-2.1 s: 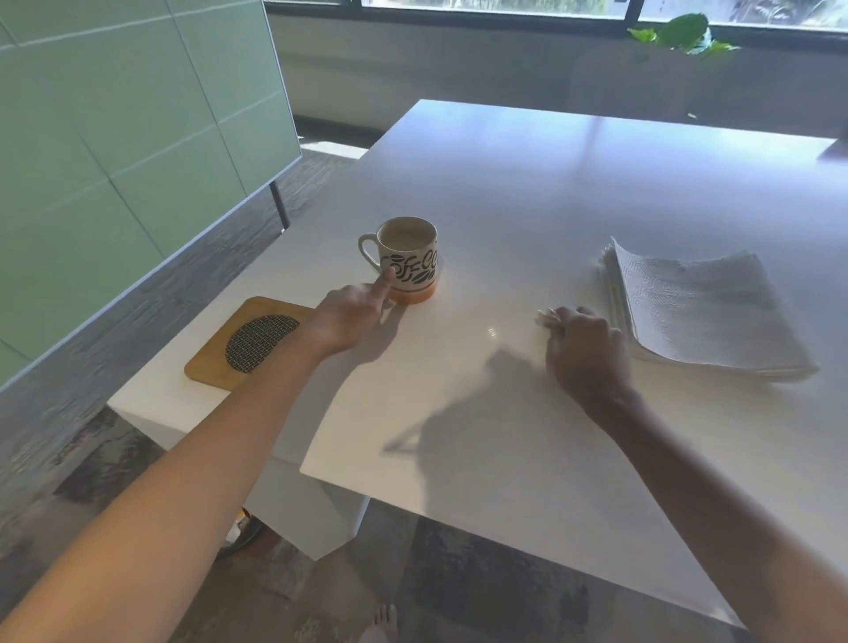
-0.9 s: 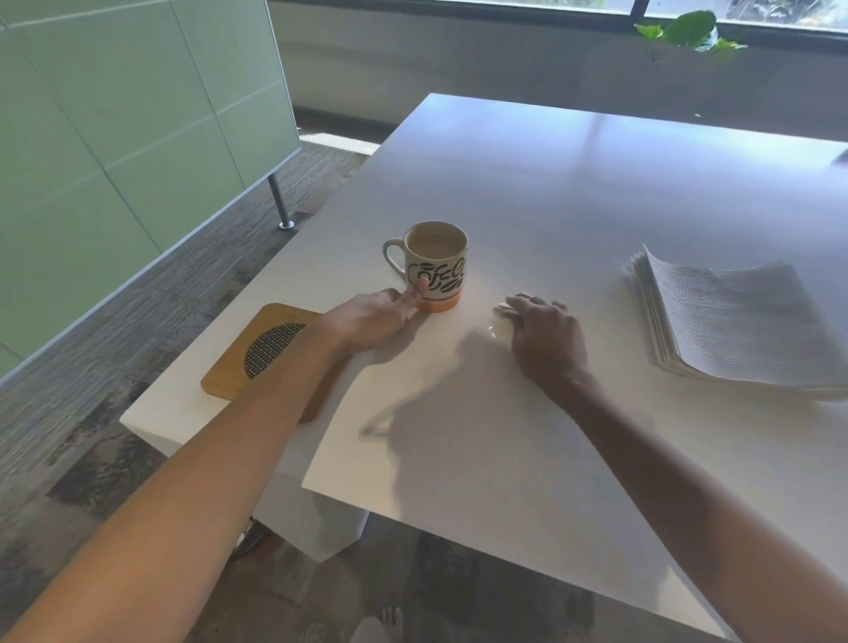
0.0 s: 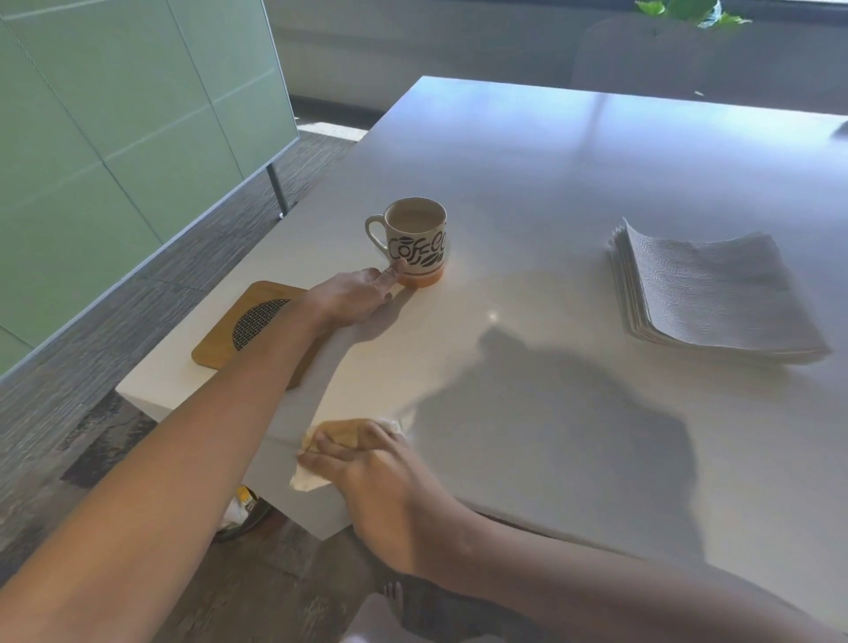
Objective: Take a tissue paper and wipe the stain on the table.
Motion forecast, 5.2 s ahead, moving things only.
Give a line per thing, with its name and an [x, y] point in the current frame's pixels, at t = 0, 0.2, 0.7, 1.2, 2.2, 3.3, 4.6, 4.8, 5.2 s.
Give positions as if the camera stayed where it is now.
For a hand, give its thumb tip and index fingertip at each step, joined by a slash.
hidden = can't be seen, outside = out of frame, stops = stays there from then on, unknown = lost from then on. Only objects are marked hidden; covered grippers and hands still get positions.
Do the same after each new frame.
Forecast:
cream coffee mug with orange base: [416, 243] [416, 243] [416, 243] [416, 243] [416, 243] [416, 243] [417, 226] [430, 191] [476, 195]
stained folded tissue paper: [338, 444] [340, 473] [445, 365] [501, 266] [376, 413] [477, 251] [485, 264] [482, 260] [477, 265]
left hand: [411, 255]/[391, 287] [411, 257]/[390, 287] [406, 266]/[391, 292] [406, 268]/[394, 297] [383, 257]/[378, 277] [410, 200]/[400, 181] [433, 237]/[420, 198] [456, 194]/[431, 161] [510, 187]/[471, 162]
right hand: [351, 493]/[299, 465] [381, 440]/[333, 427] [469, 372]/[431, 353] [524, 266]/[513, 263] [379, 397]/[375, 395] [503, 272]/[489, 262] [493, 274]/[491, 266] [491, 269]/[490, 259] [491, 269]/[483, 241]

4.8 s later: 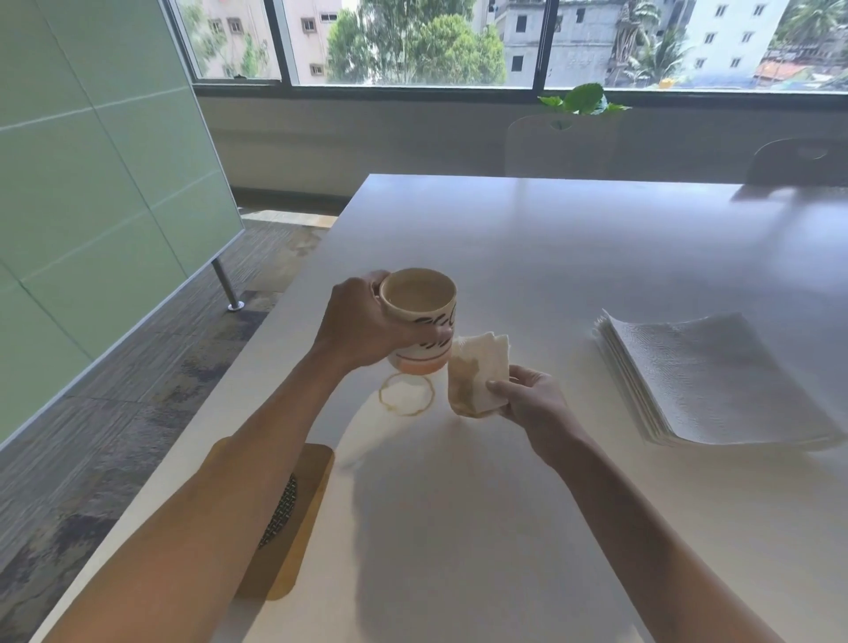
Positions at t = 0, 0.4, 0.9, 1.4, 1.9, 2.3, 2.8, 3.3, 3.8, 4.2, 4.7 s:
cream coffee mug with orange base: [419, 321] [471, 321] [482, 328] [478, 330] [481, 331] [484, 336] [477, 334] [394, 323] [339, 335] [314, 344] [314, 350]
stained folded tissue paper: [477, 375] [477, 387] [474, 398] [451, 415] [428, 415] [472, 395] [480, 370] [487, 346] [447, 313] [411, 319] [415, 342]
left hand: [450, 325]/[414, 287] [508, 314]/[458, 286] [523, 322]/[466, 296] [520, 322]/[461, 297] [523, 321]/[466, 298] [527, 326]/[469, 299] [518, 330]/[463, 301] [431, 314]/[379, 294] [372, 324]/[321, 304] [345, 332]/[296, 315] [344, 337]/[298, 321]
right hand: [490, 386]/[485, 373] [493, 390]/[479, 360] [487, 406]/[473, 371] [465, 425]/[448, 397] [437, 415]/[424, 390] [477, 392]/[462, 373] [487, 372]/[466, 349] [505, 356]/[492, 345] [457, 310]/[449, 326] [420, 323]/[429, 316] [425, 342]/[419, 339]

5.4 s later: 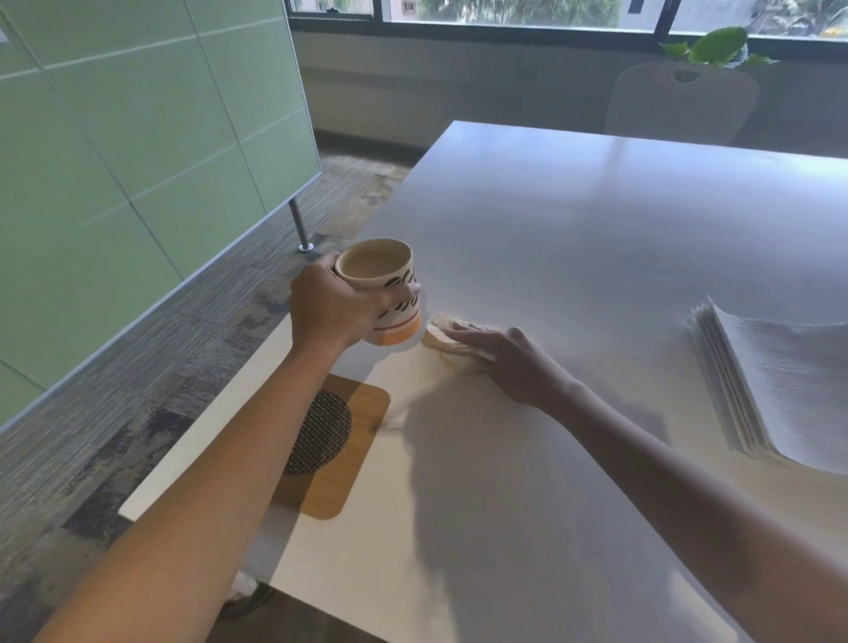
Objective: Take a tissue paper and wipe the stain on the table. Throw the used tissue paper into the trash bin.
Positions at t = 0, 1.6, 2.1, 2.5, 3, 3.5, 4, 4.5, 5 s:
cream coffee mug with orange base: [380, 292] hidden hidden [482, 342] stops
stained folded tissue paper: [450, 335] hidden hidden hidden outside outside [22, 639] [27, 562] [237, 557]

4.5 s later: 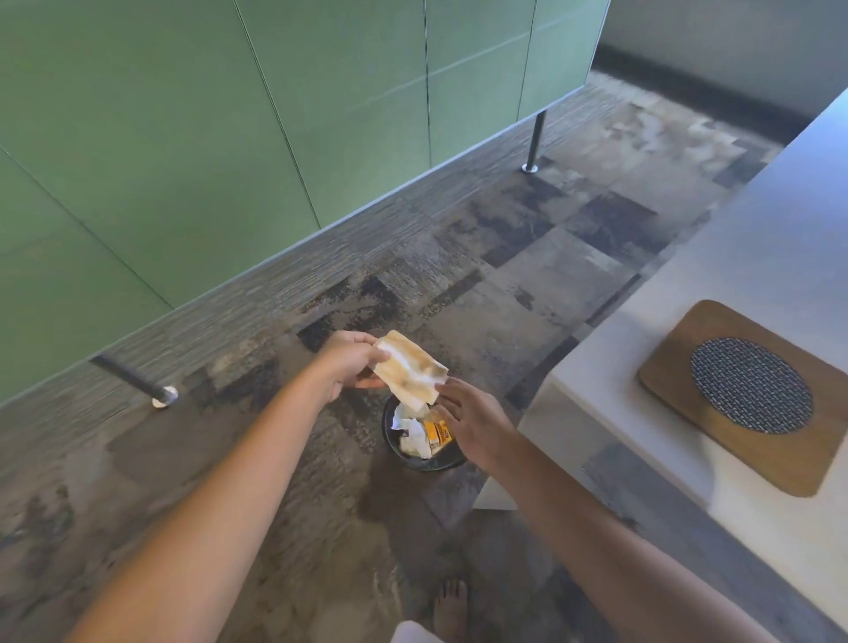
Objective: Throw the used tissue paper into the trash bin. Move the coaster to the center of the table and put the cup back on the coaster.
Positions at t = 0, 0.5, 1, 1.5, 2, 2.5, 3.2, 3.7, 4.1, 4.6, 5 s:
stained folded tissue paper: [409, 370] [409, 422] [409, 422] [409, 422] [409, 422] [409, 422] [409, 422] hidden hidden hidden hidden
square wooden coaster with mesh center: [750, 386] [750, 386] [750, 386] [750, 386] [752, 384] [754, 385] outside outside outside outside outside
left hand: [385, 362]/[387, 357] [404, 345]/[407, 345] [432, 330]/[434, 333] [531, 306]/[535, 297] [738, 351]/[704, 319] [772, 356]/[704, 312] outside/[825, 332] outside outside outside outside
right hand: [436, 390]/[434, 378] [470, 377]/[469, 374] [465, 378]/[461, 369] [567, 364]/[562, 342] [809, 400]/[844, 395] [828, 406]/[829, 384] outside outside outside outside outside

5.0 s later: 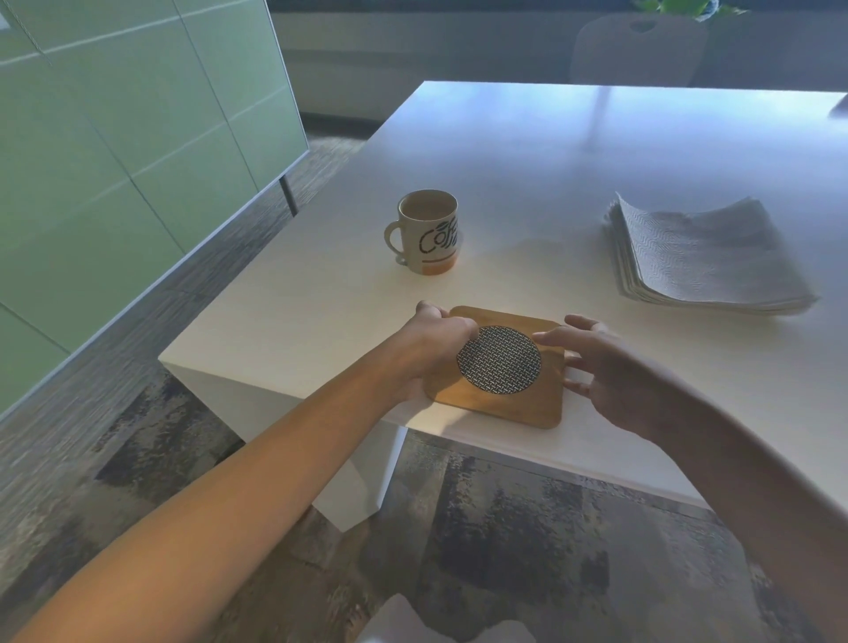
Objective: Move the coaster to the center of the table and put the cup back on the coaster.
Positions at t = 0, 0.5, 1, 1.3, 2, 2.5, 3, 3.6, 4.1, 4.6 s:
cream coffee mug with orange base: [429, 232] [429, 232] [430, 231] [432, 234] [441, 227] [486, 239] [512, 313] [502, 328] stops
left hand: [473, 331]/[450, 320] [430, 238]/[398, 212] [456, 229]/[401, 186] [452, 239]/[419, 207] [461, 229]/[431, 200] [512, 248]/[480, 211] [540, 330]/[510, 282] [512, 356]/[511, 297] [507, 358]/[516, 299] [495, 239]/[508, 275]
right hand: [527, 339]/[550, 317] [513, 283]/[530, 264] [444, 260]/[465, 216] [427, 272]/[441, 229] [433, 267]/[449, 226] [475, 289]/[497, 239] [508, 364]/[529, 309] [482, 382]/[526, 321] [483, 383]/[527, 322] [572, 328]/[564, 294]

